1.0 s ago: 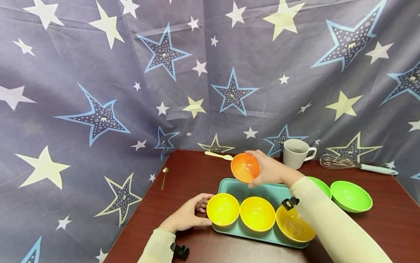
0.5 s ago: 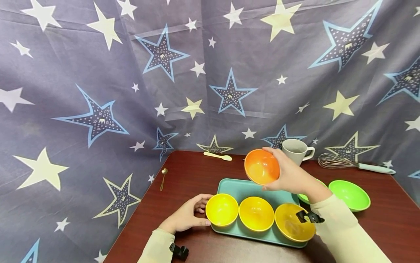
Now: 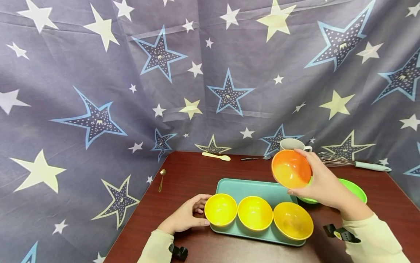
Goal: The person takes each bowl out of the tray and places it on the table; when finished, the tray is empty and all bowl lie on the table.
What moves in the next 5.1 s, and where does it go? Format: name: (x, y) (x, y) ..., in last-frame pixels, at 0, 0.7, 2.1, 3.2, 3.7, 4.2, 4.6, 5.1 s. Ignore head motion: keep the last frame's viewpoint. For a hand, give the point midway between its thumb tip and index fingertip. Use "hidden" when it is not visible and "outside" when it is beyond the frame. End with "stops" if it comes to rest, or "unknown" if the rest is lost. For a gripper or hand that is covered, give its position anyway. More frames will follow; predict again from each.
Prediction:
orange bowl: (291, 169) (341, 177) (396, 193) (393, 202) stops
right hand: (285, 170) (335, 176) (393, 191) (391, 202) (391, 203) (393, 203) (392, 203) (396, 202)

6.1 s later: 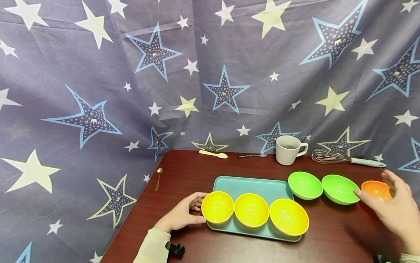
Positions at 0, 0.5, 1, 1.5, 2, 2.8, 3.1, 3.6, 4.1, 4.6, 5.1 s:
yellow bowl: (289, 218) (289, 218) (289, 218) (289, 218) (289, 218) (289, 218) (289, 217) (289, 217) (290, 217) (293, 213) (304, 214)
right hand: (365, 180) (331, 181) (301, 194) (291, 202) (284, 208) (282, 213) (283, 214) (283, 215) (283, 215) (287, 211) (298, 211)

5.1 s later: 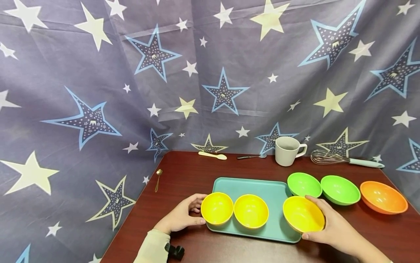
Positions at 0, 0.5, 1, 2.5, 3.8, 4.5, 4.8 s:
yellow bowl: (304, 215) (313, 218) stops
right hand: (298, 212) (306, 216) (310, 216) (314, 213) (280, 191) (261, 195) (254, 199)

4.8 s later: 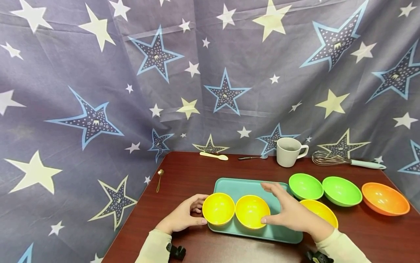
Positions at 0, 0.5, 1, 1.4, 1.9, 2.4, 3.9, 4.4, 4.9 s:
yellow bowl: (253, 212) (253, 212) (253, 212) (252, 212) (252, 212) (252, 212) (284, 191) (311, 196) (336, 199)
right hand: (256, 200) (247, 204) (246, 208) (246, 208) (247, 210) (247, 211) (278, 189) (304, 194) (329, 195)

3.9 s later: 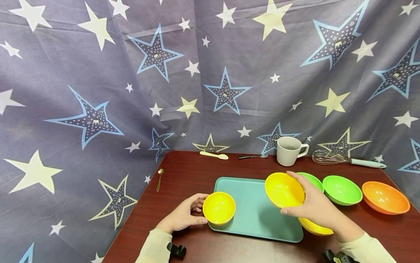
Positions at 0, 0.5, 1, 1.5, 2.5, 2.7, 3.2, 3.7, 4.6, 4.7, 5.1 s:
yellow bowl: (285, 191) (311, 195) (337, 198) (359, 207) (360, 219) (360, 220) stops
right hand: (279, 188) (305, 193) (329, 194) (354, 202) (353, 214) (353, 216) (353, 219) (353, 219) (370, 191) (366, 187) (340, 175)

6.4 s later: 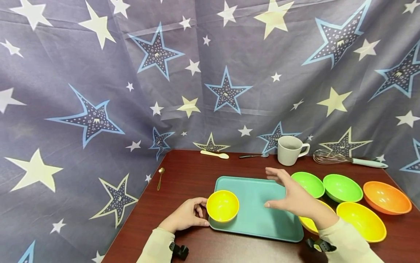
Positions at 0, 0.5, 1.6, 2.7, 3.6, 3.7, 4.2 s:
yellow bowl: (222, 207) (222, 207) (222, 207) (223, 207) (227, 202) (229, 201) (239, 198)
right hand: (260, 185) (239, 193) (224, 202) (222, 203) (226, 199) (228, 198) (238, 195)

